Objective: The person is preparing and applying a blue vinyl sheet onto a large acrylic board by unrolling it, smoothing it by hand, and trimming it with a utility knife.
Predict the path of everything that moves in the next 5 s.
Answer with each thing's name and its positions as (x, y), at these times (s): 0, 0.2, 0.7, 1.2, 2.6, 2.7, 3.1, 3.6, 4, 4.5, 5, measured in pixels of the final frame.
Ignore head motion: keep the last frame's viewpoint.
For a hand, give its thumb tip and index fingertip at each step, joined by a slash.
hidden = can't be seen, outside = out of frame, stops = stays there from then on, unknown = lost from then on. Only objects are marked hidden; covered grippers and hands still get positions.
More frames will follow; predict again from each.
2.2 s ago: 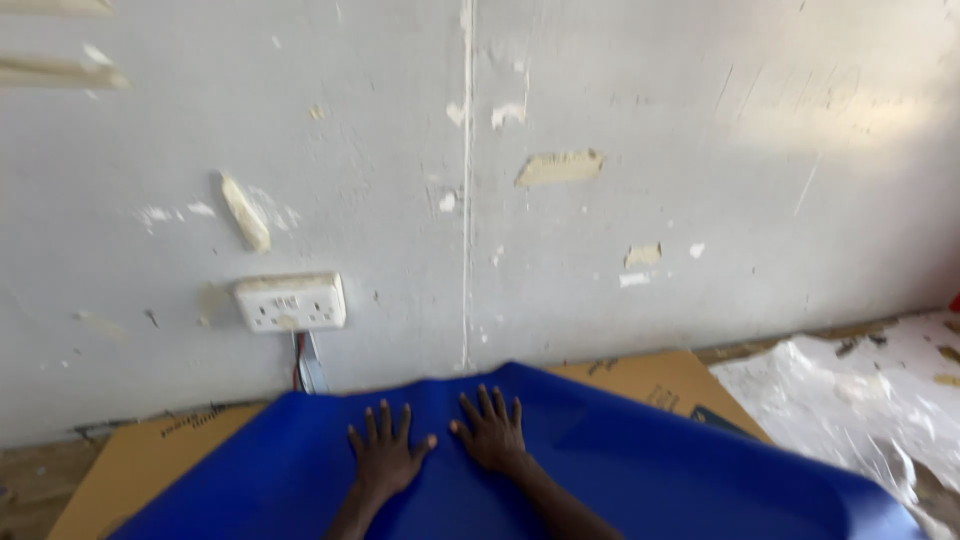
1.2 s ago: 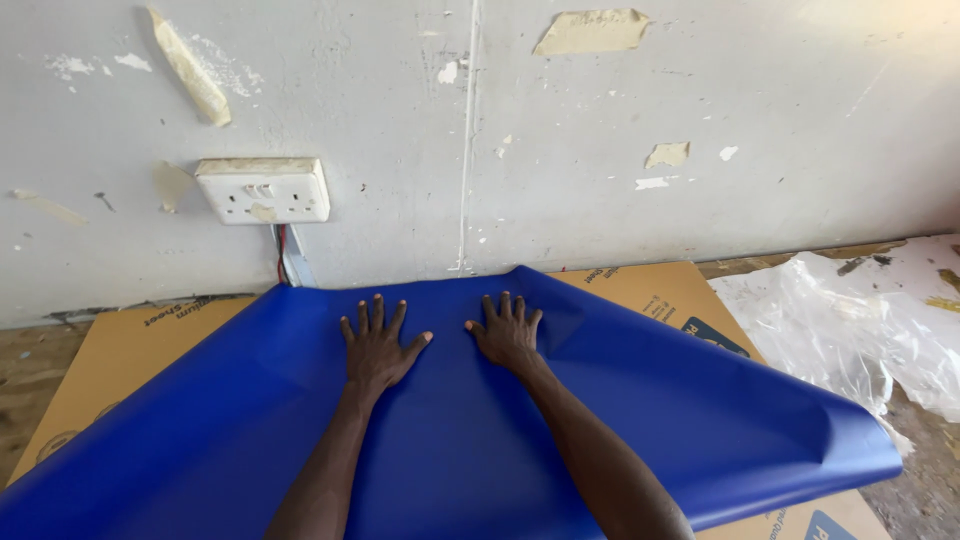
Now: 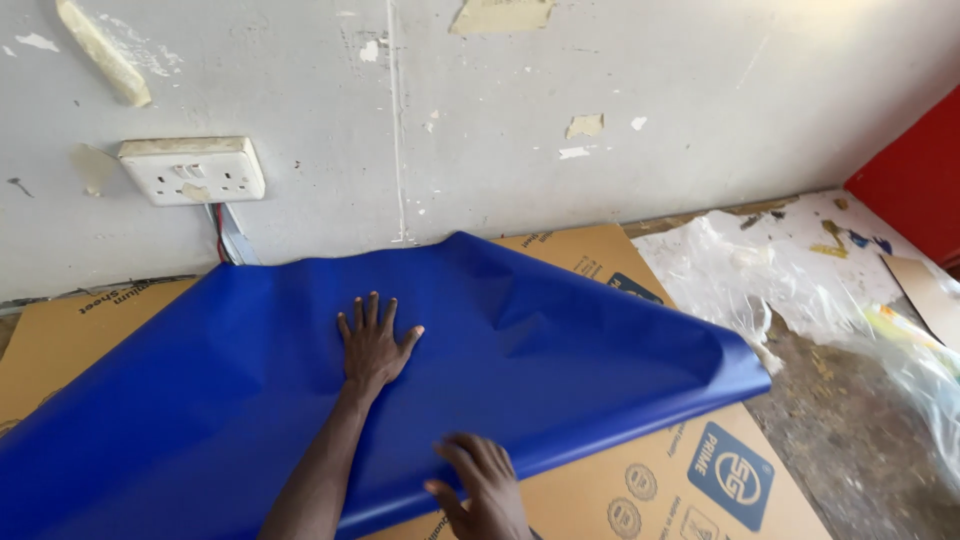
blue vinyl sheet: (390, 382) (387, 395) (396, 387) (384, 387) (406, 361) (403, 367) (404, 416) (410, 441) (403, 440) (417, 462) (420, 490)
left hand: (421, 328)/(393, 299) (420, 333)/(391, 302) (455, 362)/(404, 336) (457, 370)/(404, 332) (443, 350)/(411, 336) (448, 348)/(412, 337) (440, 368)/(410, 324) (448, 377)/(417, 365) (470, 433)/(416, 369) (488, 446)/(438, 428) (510, 534)/(453, 449)
right hand: (428, 481)/(437, 447) (531, 499)/(544, 495) (531, 455)/(523, 461) (556, 452)/(522, 434) (520, 379)/(518, 375) (520, 385)/(514, 377) (584, 532)/(549, 502) outside/(555, 526) outside/(559, 539) outside outside

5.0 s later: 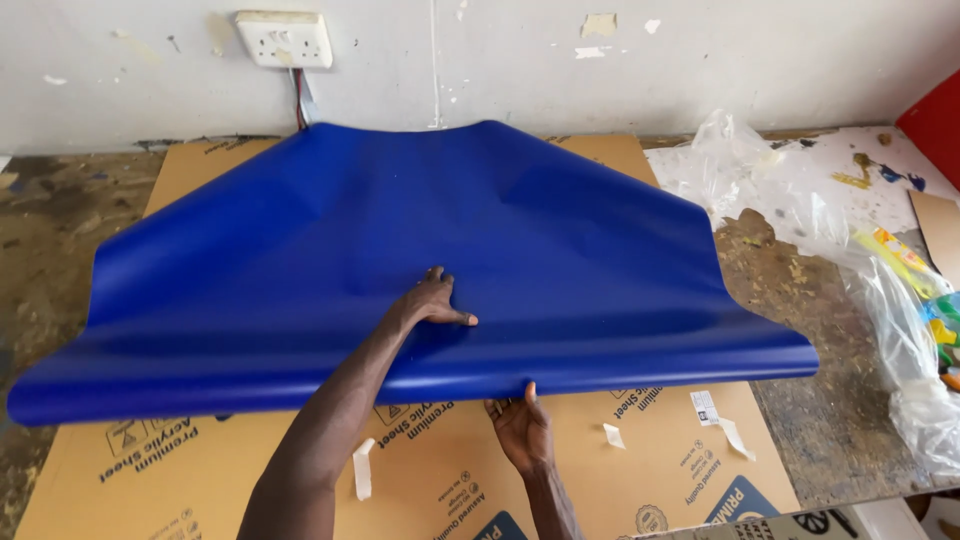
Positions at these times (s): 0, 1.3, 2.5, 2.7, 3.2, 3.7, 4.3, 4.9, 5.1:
blue vinyl sheet: (417, 278) (414, 310) (421, 351) (404, 354) (421, 327) (419, 291) (375, 283) (358, 235) (372, 231)
left hand: (477, 324)/(449, 274) (489, 319)/(459, 308) (490, 384)/(457, 329) (492, 385)/(457, 334) (463, 319)/(454, 302) (417, 279)/(422, 269) (322, 218)/(301, 203) (189, 143)/(209, 185) (202, 162)/(228, 171)
right hand: (531, 381)/(514, 367) (570, 462)/(546, 437) outside (558, 526)/(577, 503) (460, 382)/(473, 371) (430, 252)/(415, 245) (382, 228)/(383, 227) (269, 211)/(278, 194) (268, 210)/(275, 189)

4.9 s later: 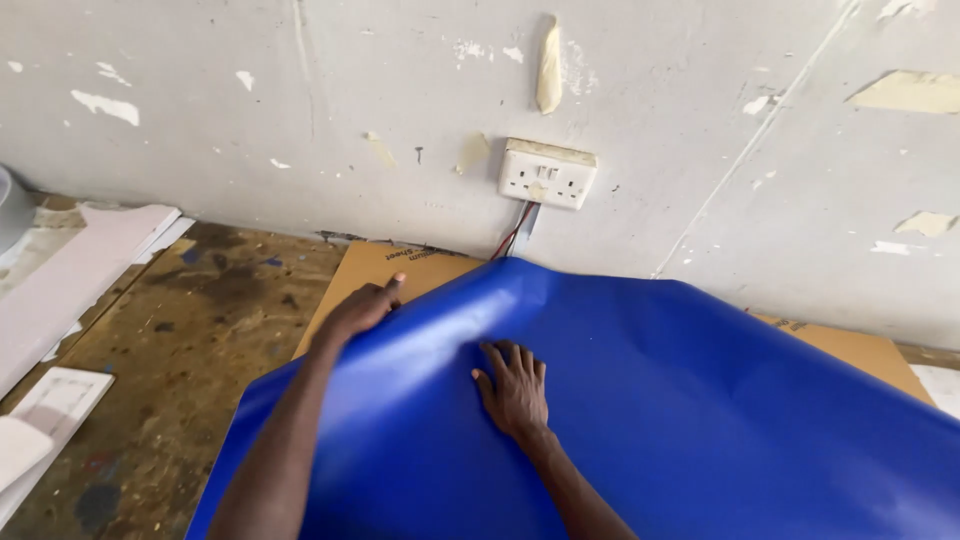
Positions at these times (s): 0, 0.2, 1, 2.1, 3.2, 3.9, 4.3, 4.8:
blue vinyl sheet: (578, 428) (602, 432) (625, 362) (536, 413) (540, 423) (616, 458) (668, 478) (726, 425)
left hand: (406, 273)/(398, 314) (414, 298)/(424, 302) (431, 327)/(455, 313) (429, 333)/(412, 297) (482, 300)/(461, 275) (587, 355)/(578, 328) (646, 365)/(647, 343) (818, 387)/(813, 357)
right hand: (472, 370)/(482, 347) (472, 370)/(482, 342) (479, 371)/(469, 333) (480, 366)/(482, 337) (560, 344)/(573, 324) (684, 402)/(696, 382) (813, 445)/(825, 436) (814, 435)/(831, 437)

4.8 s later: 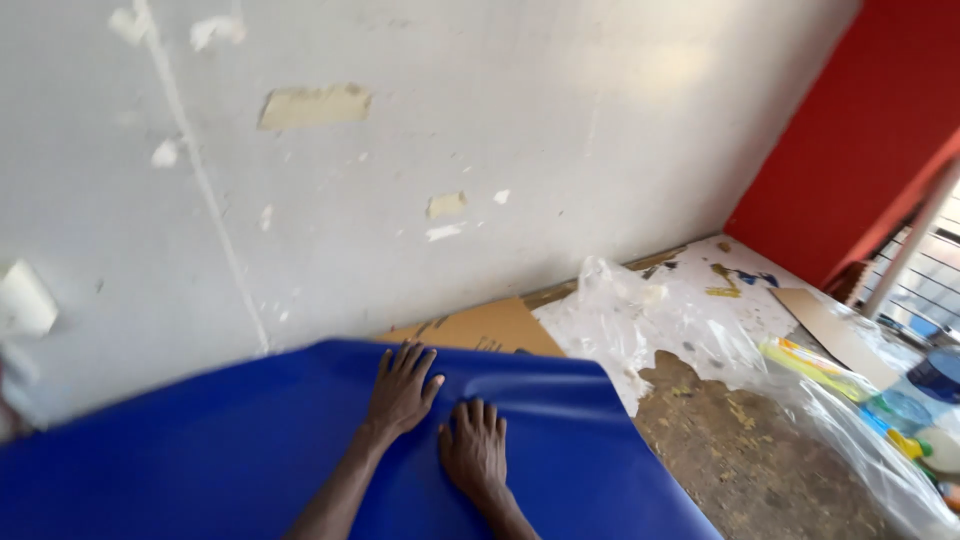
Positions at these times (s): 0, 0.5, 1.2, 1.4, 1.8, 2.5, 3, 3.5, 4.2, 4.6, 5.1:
blue vinyl sheet: (367, 465) (389, 420) (377, 459) (383, 463) (338, 510) outside outside outside outside outside outside
left hand: (442, 377)/(434, 349) (432, 341)/(396, 331) (459, 380)/(439, 352) (454, 362)/(433, 346) (382, 396)/(360, 370) (86, 523)/(36, 507) outside outside outside outside outside
right hand: (441, 428)/(455, 421) (442, 421)/(455, 417) (457, 408)/(465, 385) (465, 403)/(478, 381) (466, 404)/(479, 380) (382, 487)/(376, 470) outside outside outside outside outside

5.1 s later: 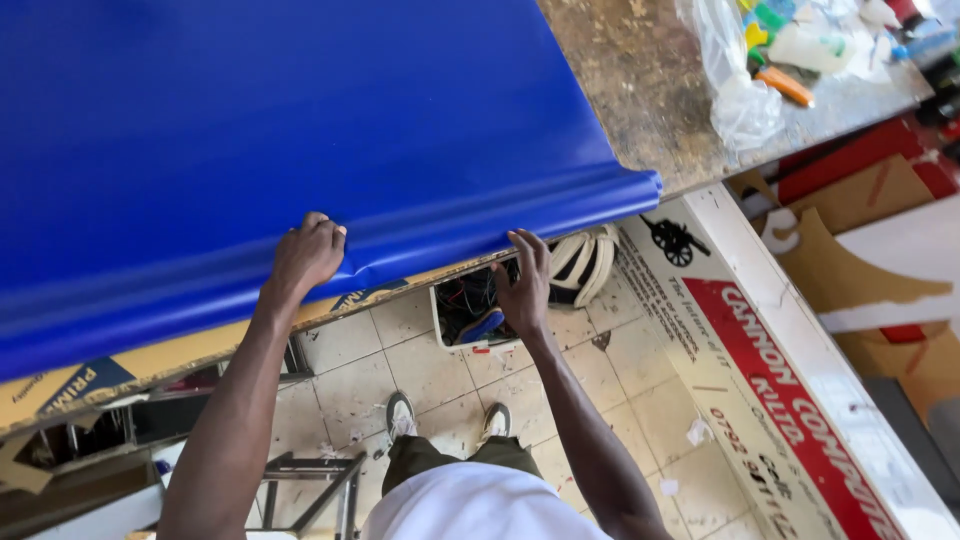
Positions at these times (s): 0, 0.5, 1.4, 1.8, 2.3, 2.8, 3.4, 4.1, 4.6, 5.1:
blue vinyl sheet: (293, 135) (294, 154) (333, 128) (342, 146) (303, 198) (305, 217) (297, 212) (324, 198) (295, 206) (292, 213)
left hand: (339, 233)/(340, 235) (339, 234)/(333, 237) (346, 236)/(341, 238) (339, 236)/(336, 240) (348, 245)/(333, 235) (353, 249)/(336, 236) (354, 255)/(335, 236) (365, 245)/(337, 225) stops
right hand: (497, 257)/(509, 229) (527, 253)/(525, 237) (638, 200)/(687, 196) (648, 190)/(653, 211) (639, 181)/(643, 207) (657, 194)/(649, 223) (622, 226)/(625, 232) (611, 225)/(615, 233) (608, 222)/(611, 228) (604, 219)/(607, 222)

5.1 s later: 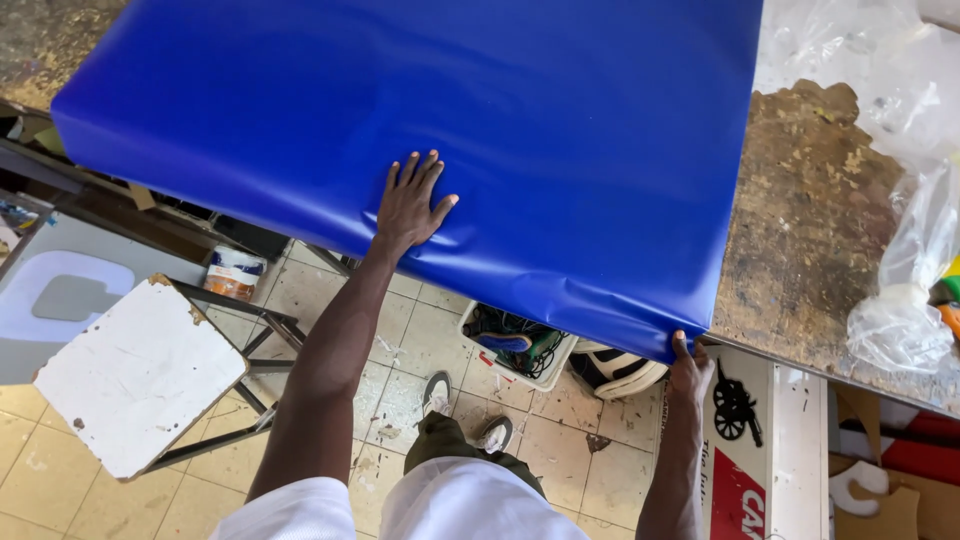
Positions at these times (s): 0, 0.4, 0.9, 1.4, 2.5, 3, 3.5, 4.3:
blue vinyl sheet: (427, 127) (422, 134) (404, 122) (418, 118) (423, 125) (457, 121) (503, 129) (620, 123)
left hand: (458, 196)/(442, 163) (455, 195)/(441, 163) (455, 195)/(441, 163) (460, 197)/(445, 165) (461, 198)/(445, 167) (462, 195)/(447, 161) (464, 193)/(448, 156) (676, 329)/(719, 285)
right hand: (679, 325)/(681, 331) (679, 329)/(677, 335) (681, 330)/(682, 335) (683, 331)/(681, 337) (654, 317)/(691, 305) (618, 285)/(647, 267) (614, 283)/(641, 262) (656, 312)/(669, 290)

